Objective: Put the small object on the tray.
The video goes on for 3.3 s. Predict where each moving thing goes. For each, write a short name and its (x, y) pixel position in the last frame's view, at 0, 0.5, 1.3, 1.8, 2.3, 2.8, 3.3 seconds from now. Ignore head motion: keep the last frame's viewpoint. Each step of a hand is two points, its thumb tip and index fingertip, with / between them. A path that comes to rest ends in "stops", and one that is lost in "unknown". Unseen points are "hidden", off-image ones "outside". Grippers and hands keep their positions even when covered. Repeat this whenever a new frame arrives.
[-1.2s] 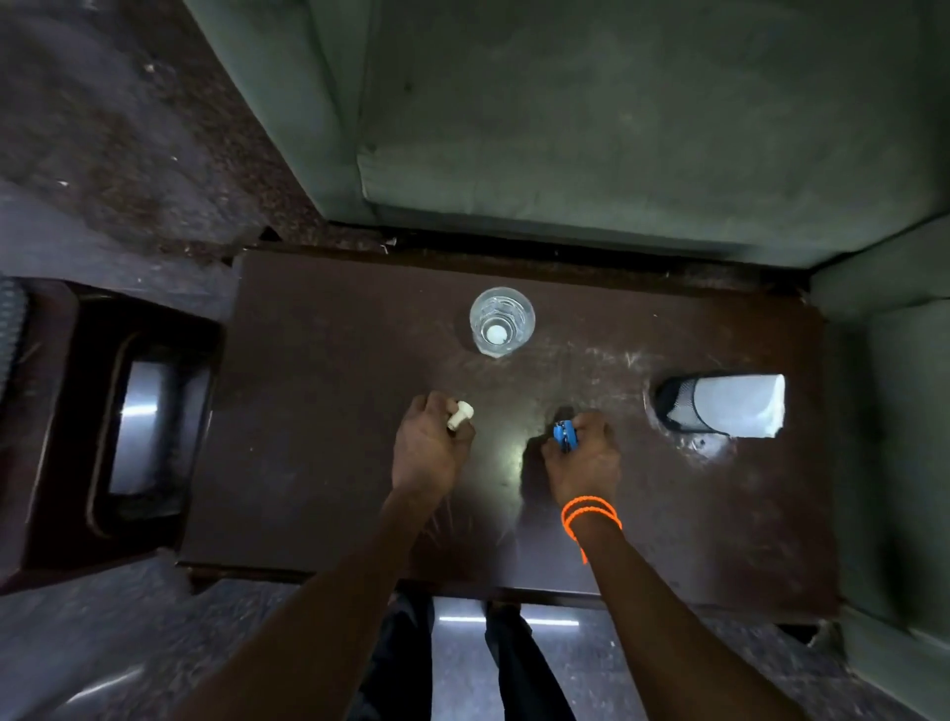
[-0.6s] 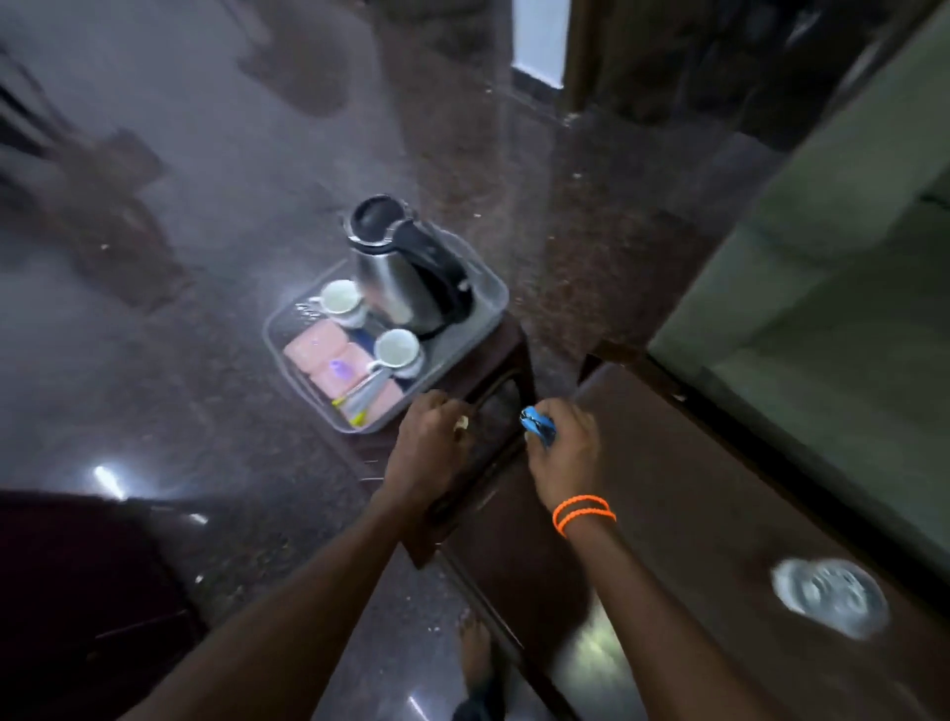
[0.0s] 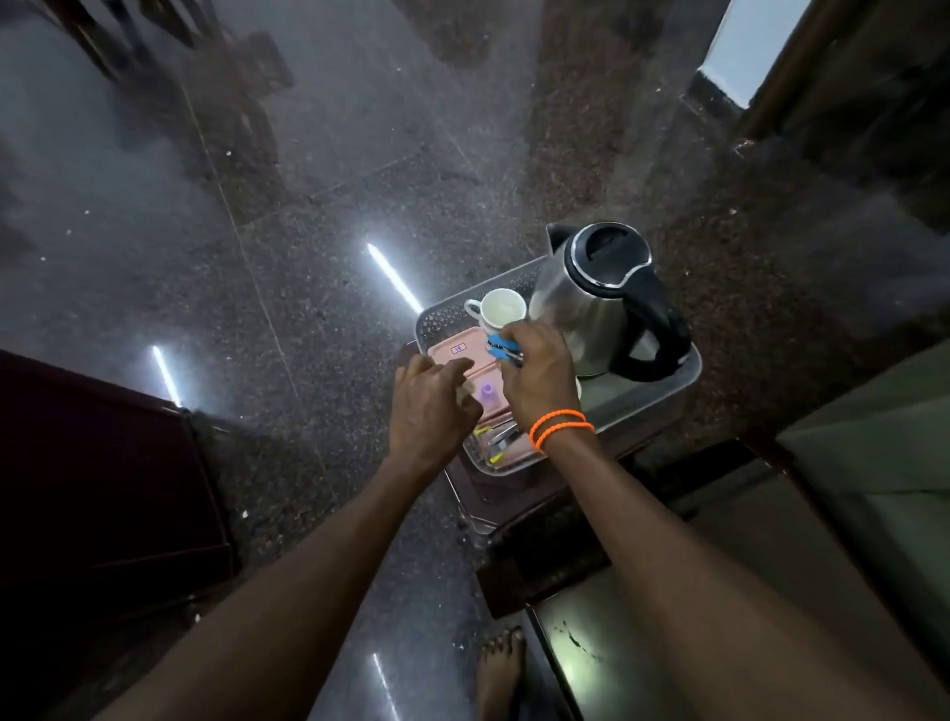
small white peg-shaped piece: (540, 449) (459, 387) (509, 413) hidden hidden hidden hidden
small blue stapler: (505, 349) (459, 342) (516, 375) hidden hidden hidden hidden
left hand: (469, 404)/(468, 366) (470, 407)/(467, 381) (665, 483)/(673, 461) outside outside outside outside
right hand: (514, 366)/(504, 344) (476, 356)/(464, 336) (689, 503)/(687, 487) outside outside outside outside

